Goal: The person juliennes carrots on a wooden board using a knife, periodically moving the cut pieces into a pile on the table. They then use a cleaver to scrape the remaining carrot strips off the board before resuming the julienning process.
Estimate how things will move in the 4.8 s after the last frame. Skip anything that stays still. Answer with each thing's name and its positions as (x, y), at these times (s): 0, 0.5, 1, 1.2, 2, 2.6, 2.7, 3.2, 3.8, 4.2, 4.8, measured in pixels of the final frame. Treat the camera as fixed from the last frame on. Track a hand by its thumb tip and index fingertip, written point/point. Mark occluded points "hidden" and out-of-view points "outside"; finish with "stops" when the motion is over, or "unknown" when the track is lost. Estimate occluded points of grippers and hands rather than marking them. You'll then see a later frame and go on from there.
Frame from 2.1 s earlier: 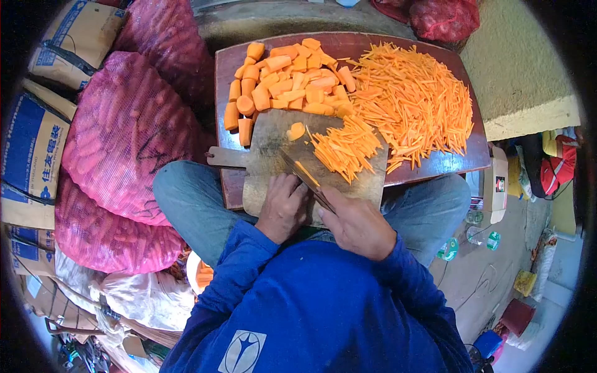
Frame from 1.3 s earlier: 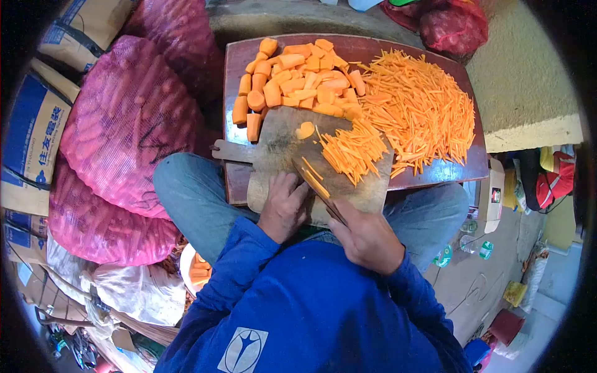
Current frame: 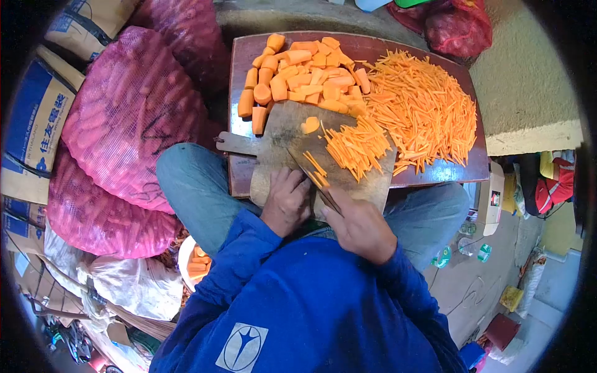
cleaver with striped blade: (312, 178) (324, 186) (356, 167) (355, 167) (326, 179) (314, 175) (321, 185) (307, 174) (310, 185) (319, 182) (328, 205)
small rounded carrot slice: (311, 125) (311, 125) (311, 125) (314, 125) (307, 169) (311, 170) (310, 173) (311, 174) (307, 175) (304, 176) hidden
left hand: (304, 198)/(312, 178) (304, 186)/(303, 179) (304, 168)/(304, 156) (311, 135)/(314, 118) (304, 192)/(314, 173) (298, 191)/(305, 170) (297, 191)/(304, 169) (298, 189)/(303, 172) (297, 186)/(298, 174) (292, 178)/(289, 170) (328, 182)/(331, 142)
right hand: (325, 211)/(325, 193) (340, 216)/(341, 197) (368, 197)/(369, 177) (366, 204)/(368, 184) (339, 213)/(337, 193) (328, 206)/(328, 190) (333, 217)/(334, 199) (320, 206)/(324, 190) (321, 216)/(323, 195) (335, 218)/(335, 194) (340, 229)/(339, 209)

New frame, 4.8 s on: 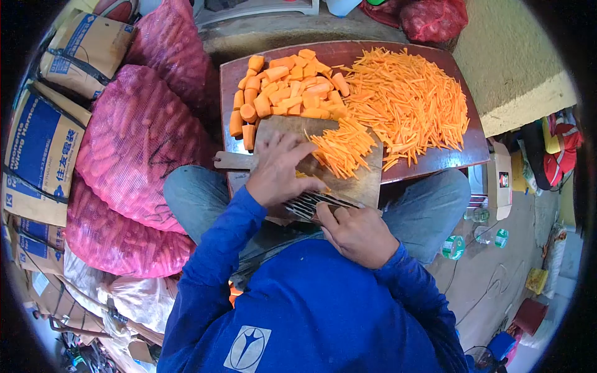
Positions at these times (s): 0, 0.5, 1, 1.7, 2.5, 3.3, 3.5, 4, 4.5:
cleaver with striped blade: (315, 205) (294, 206) (337, 176) (338, 187) (344, 187) (327, 181) (321, 187) (322, 192) (319, 194)
flat carrot piece: hidden hidden hidden hidden (290, 105) (305, 171) (298, 175) (294, 185) (305, 178)
left hand: (315, 185)/(312, 147) (284, 151)/(274, 134) (296, 167)/(290, 155) (325, 134)/(323, 117) (306, 101)/(301, 98) (301, 189)/(303, 172) (296, 187)/(293, 169) (283, 197)/(288, 182) (295, 195)/(300, 178)
right hand: (330, 228)/(326, 208) (316, 236)/(319, 220) (349, 203)/(349, 183) (354, 223)/(354, 197) (358, 225)/(362, 199) (337, 206)/(338, 198) (334, 210)/(333, 201) (338, 220)/(335, 206) (337, 226)/(341, 208)

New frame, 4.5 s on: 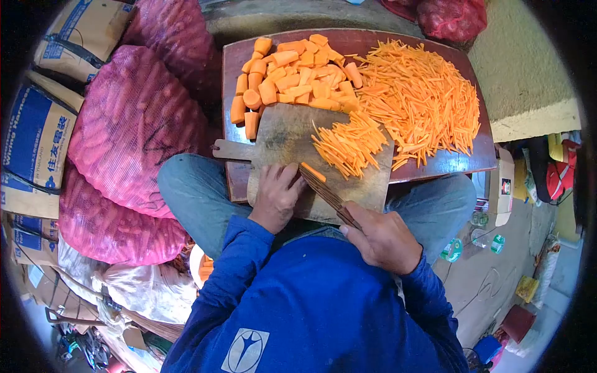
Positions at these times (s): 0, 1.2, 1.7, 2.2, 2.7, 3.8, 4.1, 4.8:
cleaver with striped blade: (326, 194) (312, 185) (300, 174) (298, 176) (299, 178) (340, 180) (346, 172) (324, 183)
left hand: (299, 191)/(306, 173) (295, 189)/(298, 174) (295, 192)/(296, 175) (295, 193)/(296, 177) (293, 190)/(293, 175) (296, 173)/(290, 170) (316, 166)/(309, 161) (332, 69)/(341, 63)
right hand: (344, 230)/(349, 211) (327, 213)/(331, 197) (320, 201)/(323, 186) (314, 207)/(320, 193) (317, 199)/(318, 185) (347, 202)/(348, 184) (355, 204)/(356, 186) (343, 220)/(345, 199)

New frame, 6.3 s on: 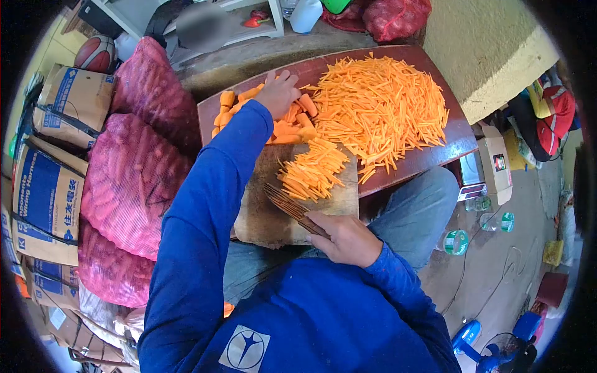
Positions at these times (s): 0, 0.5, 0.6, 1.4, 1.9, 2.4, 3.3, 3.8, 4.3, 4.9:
cleaver with striped blade: (291, 207) (295, 207) (299, 208) (288, 207) (290, 212) (282, 211) (270, 206) (276, 213) (264, 206) (275, 205)
flat carrot piece: hidden hidden (245, 161) (284, 209) (285, 213) (281, 209) (273, 202) (278, 208) (272, 202) (273, 211)
left hand: (287, 101)/(294, 98) (243, 139)/(248, 133) (228, 162)/(232, 157) (276, 223)/(281, 207) (274, 225)/(278, 206) (277, 225)/(277, 210) (277, 224)/(273, 209) (278, 223)/(272, 212) (279, 223)/(272, 213) (266, 213)/(262, 209)
right hand: (310, 239)/(311, 220) (312, 237)/(311, 217) (314, 234)/(311, 213) (307, 232)/(304, 213) (308, 237)/(308, 220) (302, 239)/(302, 222) (290, 229)/(288, 213) (291, 235)/(288, 217) (285, 229)/(282, 214) (295, 228)/(293, 215)

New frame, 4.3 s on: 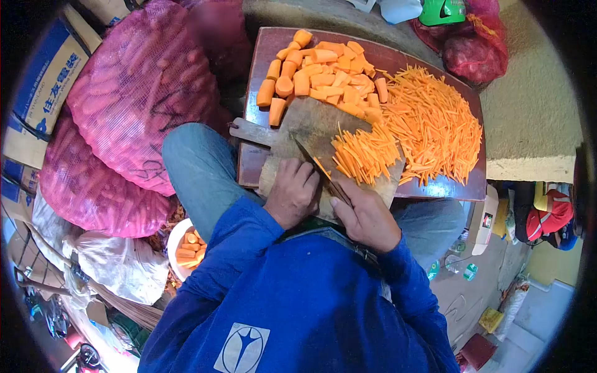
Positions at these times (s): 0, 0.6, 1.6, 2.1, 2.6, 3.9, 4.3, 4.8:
cleaver with striped blade: (319, 169) (334, 173) (357, 189) (354, 189) (338, 192) (334, 182) (342, 191) (338, 183)
left hand: (315, 191)/(315, 178) (310, 176)/(310, 170) (360, 165)/(370, 132) (368, 160)/(378, 132) (352, 74)/(343, 62) (322, 185)/(326, 173) (314, 189)/(323, 173) (312, 188)/(321, 171)
right hand: (336, 202)/(334, 185) (348, 206)/(347, 191) (364, 219)/(370, 195) (359, 219)/(365, 195) (346, 227)/(352, 203) (346, 214)/(346, 194) (352, 226)/(354, 201) (349, 214)/(349, 196)

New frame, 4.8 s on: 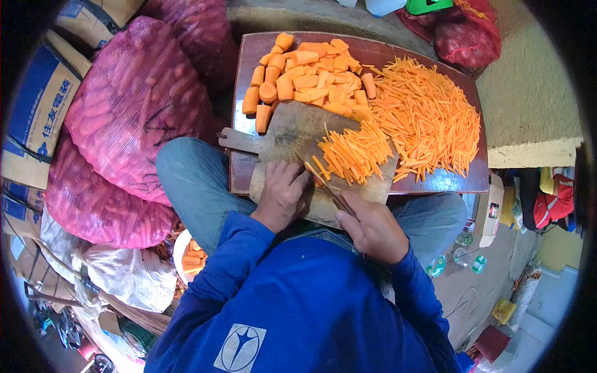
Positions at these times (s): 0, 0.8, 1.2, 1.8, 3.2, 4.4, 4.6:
cleaver with striped blade: (324, 186) (316, 182) (313, 180) (313, 173) (340, 189) (350, 197) (361, 202)
left hand: (302, 192)/(309, 174) (302, 194)/(304, 179) (301, 193)/(305, 179) (302, 185)/(303, 177) (345, 144)/(350, 117) (331, 71)/(338, 63) (300, 144)/(315, 132)
right hand: (337, 217)/(337, 198) (325, 209)/(328, 194) (325, 209)/(326, 195) (327, 200)/(326, 185) (353, 227)/(359, 205) (360, 236)/(366, 215) (368, 231)/(368, 216)

